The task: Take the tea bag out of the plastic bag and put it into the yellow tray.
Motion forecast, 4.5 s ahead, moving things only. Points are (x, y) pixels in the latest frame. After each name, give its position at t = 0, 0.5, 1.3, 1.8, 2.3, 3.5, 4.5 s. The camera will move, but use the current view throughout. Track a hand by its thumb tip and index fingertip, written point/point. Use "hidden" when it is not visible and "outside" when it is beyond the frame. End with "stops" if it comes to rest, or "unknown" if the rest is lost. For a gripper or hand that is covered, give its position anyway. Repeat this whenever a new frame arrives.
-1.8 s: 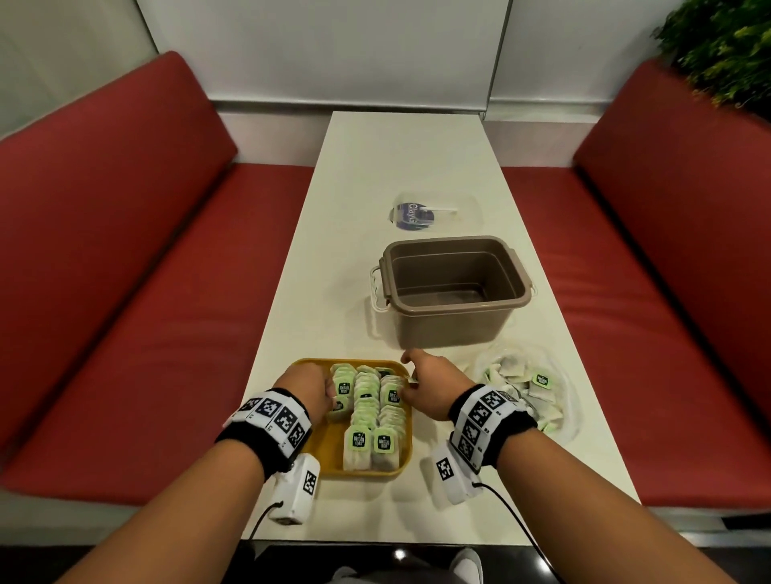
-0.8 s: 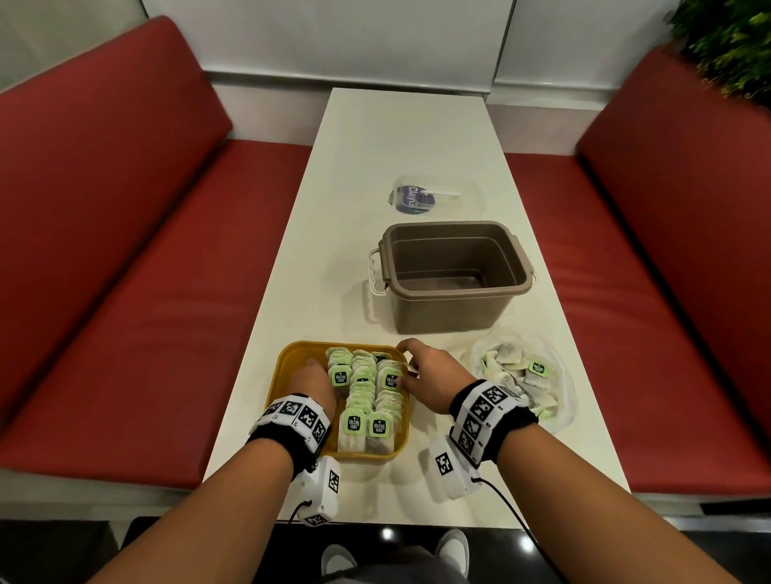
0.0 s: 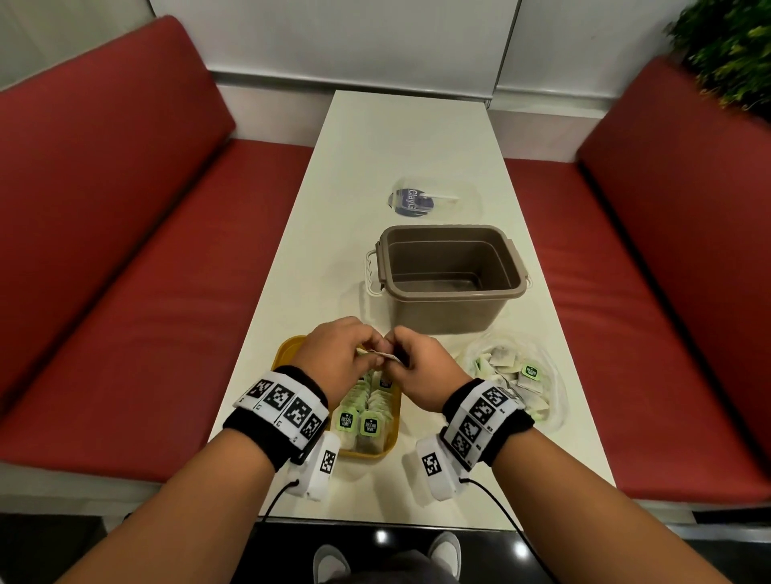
tea bag with green tag: (381, 354) (374, 354) (353, 359) (331, 383) stops
left hand: (383, 357)/(388, 350) (363, 353)/(372, 345) (349, 345)/(352, 347) (332, 397)/(328, 372) (334, 387)/(320, 370) (542, 394)/(530, 388) (533, 367)/(527, 364)
right hand: (381, 362)/(385, 360) (386, 359)/(377, 335) (358, 367)/(368, 366) (397, 383)/(396, 350) (396, 382)/(391, 349) (555, 402)/(542, 375) (579, 355)/(590, 365)

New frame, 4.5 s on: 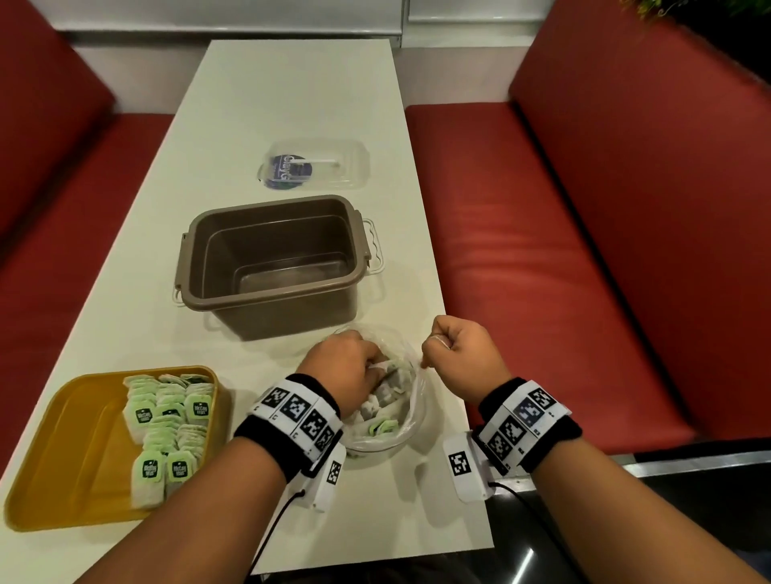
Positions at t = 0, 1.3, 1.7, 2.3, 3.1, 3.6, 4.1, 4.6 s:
tea bag with green tag: hidden hidden (187, 372) (155, 392) (135, 400) (108, 406) (88, 449) (133, 434)
tea bag with green tag: (383, 368) (213, 338) (120, 382) (137, 430) hidden hidden (122, 427) hidden
left hand: (383, 365)/(382, 360) (192, 330)/(196, 335) (107, 369)/(113, 368) (143, 447)/(122, 421) (110, 398)/(111, 381) (100, 395)/(103, 396) (94, 446)/(101, 433) (144, 441)/(126, 422)
right hand: (429, 347)/(442, 357) (207, 353)/(208, 351) (190, 381)/(187, 363) (149, 393)/(168, 395) (134, 405)/(158, 404) (120, 422)/(143, 413) (190, 412)/(205, 373) (199, 420)/(217, 371)

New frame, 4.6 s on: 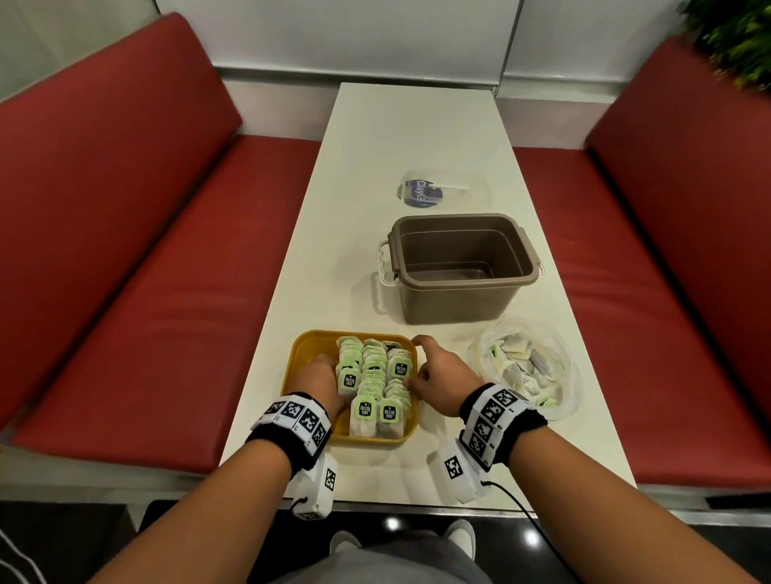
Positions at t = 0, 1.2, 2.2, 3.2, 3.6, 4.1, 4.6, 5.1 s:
tea bag with green tag: hidden hidden (560, 335) (558, 318) (522, 310) (465, 314) (407, 340) (398, 358)
tea bag with green tag: hidden hidden hidden (544, 318) (510, 305) (436, 313) (346, 349) (340, 389)
left hand: (352, 390)/(335, 374) (520, 346)/(526, 344) (532, 341)/(520, 339) (535, 332)/(530, 317) (500, 300)/(503, 301) (428, 308)/(431, 308) (341, 341)/(345, 341) (341, 404)/(338, 373)
right hand: (404, 376)/(410, 342) (546, 372)/(545, 372) (560, 334)/(568, 340) (530, 322)/(535, 324) (488, 324)/(495, 312) (428, 326)/(433, 314) (398, 346)/(402, 335) (391, 362)/(397, 366)

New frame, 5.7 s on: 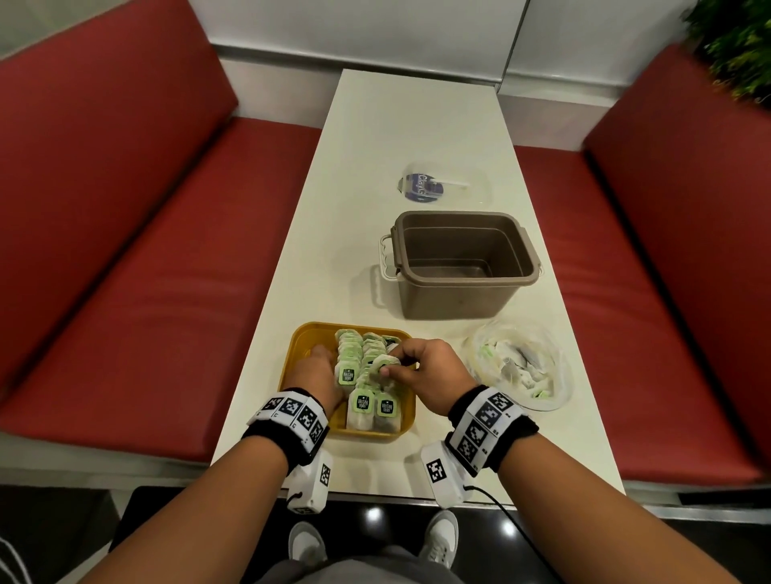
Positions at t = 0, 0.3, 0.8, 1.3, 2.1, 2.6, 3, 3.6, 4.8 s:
tea bag with green tag: (385, 366) (385, 363) (376, 341) (380, 337) (338, 386) (346, 385) stops
left hand: (344, 387)/(330, 360) (351, 355)/(341, 341) (371, 327)/(372, 330) (372, 332)/(372, 333) (347, 404)/(332, 373) (350, 381)/(338, 365) (356, 364)/(350, 345) (484, 335)/(486, 325) (558, 336)/(551, 331)
right hand: (381, 370)/(387, 371) (382, 369)/(391, 371) (375, 356)/(383, 352) (377, 346)/(384, 338) (407, 369)/(412, 337) (411, 369)/(408, 340) (412, 372)/(407, 340) (525, 353)/(521, 340) (549, 345)/(564, 350)

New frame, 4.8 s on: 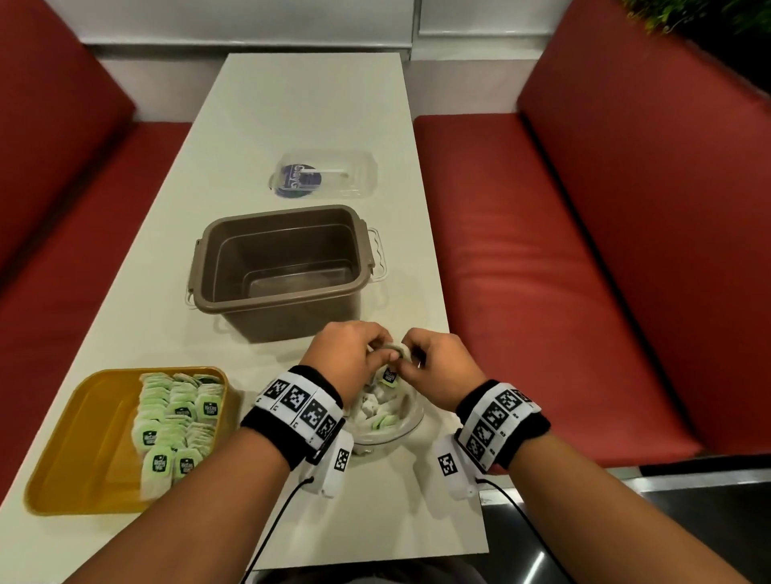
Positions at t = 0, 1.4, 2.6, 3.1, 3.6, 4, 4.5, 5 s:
tea bag with green tag: (388, 377) (236, 363) (133, 447) (133, 441) (88, 462) (88, 462) (88, 462) hidden
tea bag with green tag: (401, 352) (257, 372) (140, 401) (142, 399) (105, 413) (78, 414) (71, 426) (109, 459)
left hand: (395, 350)/(391, 343) (245, 356)/(252, 350) (135, 470)/(129, 419) (144, 448)/(132, 414) (128, 403)/(135, 397) (112, 390)/(121, 381) (111, 416)/(108, 411) (128, 463)/(129, 415)
right hand: (393, 359)/(407, 364) (246, 372)/(248, 375) (169, 406)/(180, 406) (169, 398)/(175, 405) (150, 409)/(148, 398) (132, 397)/(133, 396) (122, 403)/(130, 397) (210, 420)/(229, 372)

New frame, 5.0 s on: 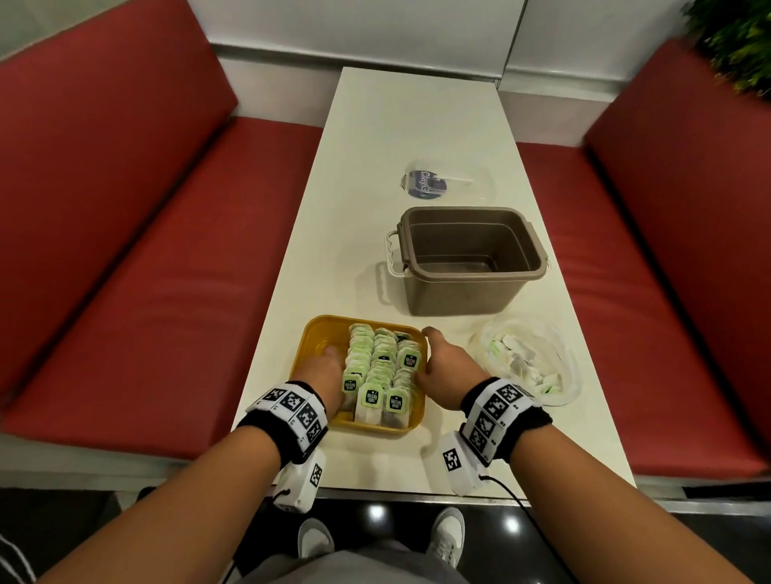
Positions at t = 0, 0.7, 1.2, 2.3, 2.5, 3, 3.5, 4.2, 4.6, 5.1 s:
tea bag with green tag: (351, 387) (360, 375) hidden (382, 382) (382, 382) (382, 382) (382, 382) hidden hidden hidden
tea bag with green tag: hidden hidden hidden (548, 354) (567, 345) (579, 348) (578, 339) (526, 318) (479, 320) (437, 331)
tea bag with green tag: hidden hidden hidden hidden hidden hidden (544, 348) (506, 324) (461, 327) (413, 334)
left hand: (342, 397)/(335, 360) (356, 371)/(354, 373) (459, 333)/(462, 315) (537, 344)/(543, 336) (558, 342)/(565, 332) (543, 370)/(542, 372) (543, 320)/(548, 320) (505, 310)/(502, 314) (449, 308)/(466, 312) (416, 319)/(419, 318)
right hand: (418, 369)/(422, 334) (415, 371)/(419, 328) (507, 342)/(502, 325) (546, 387)/(551, 335) (559, 354)/(558, 348) (575, 354)/(581, 355) (564, 351)/(569, 333) (500, 320)/(502, 327) (464, 319)/(463, 338) (412, 341)/(414, 336)

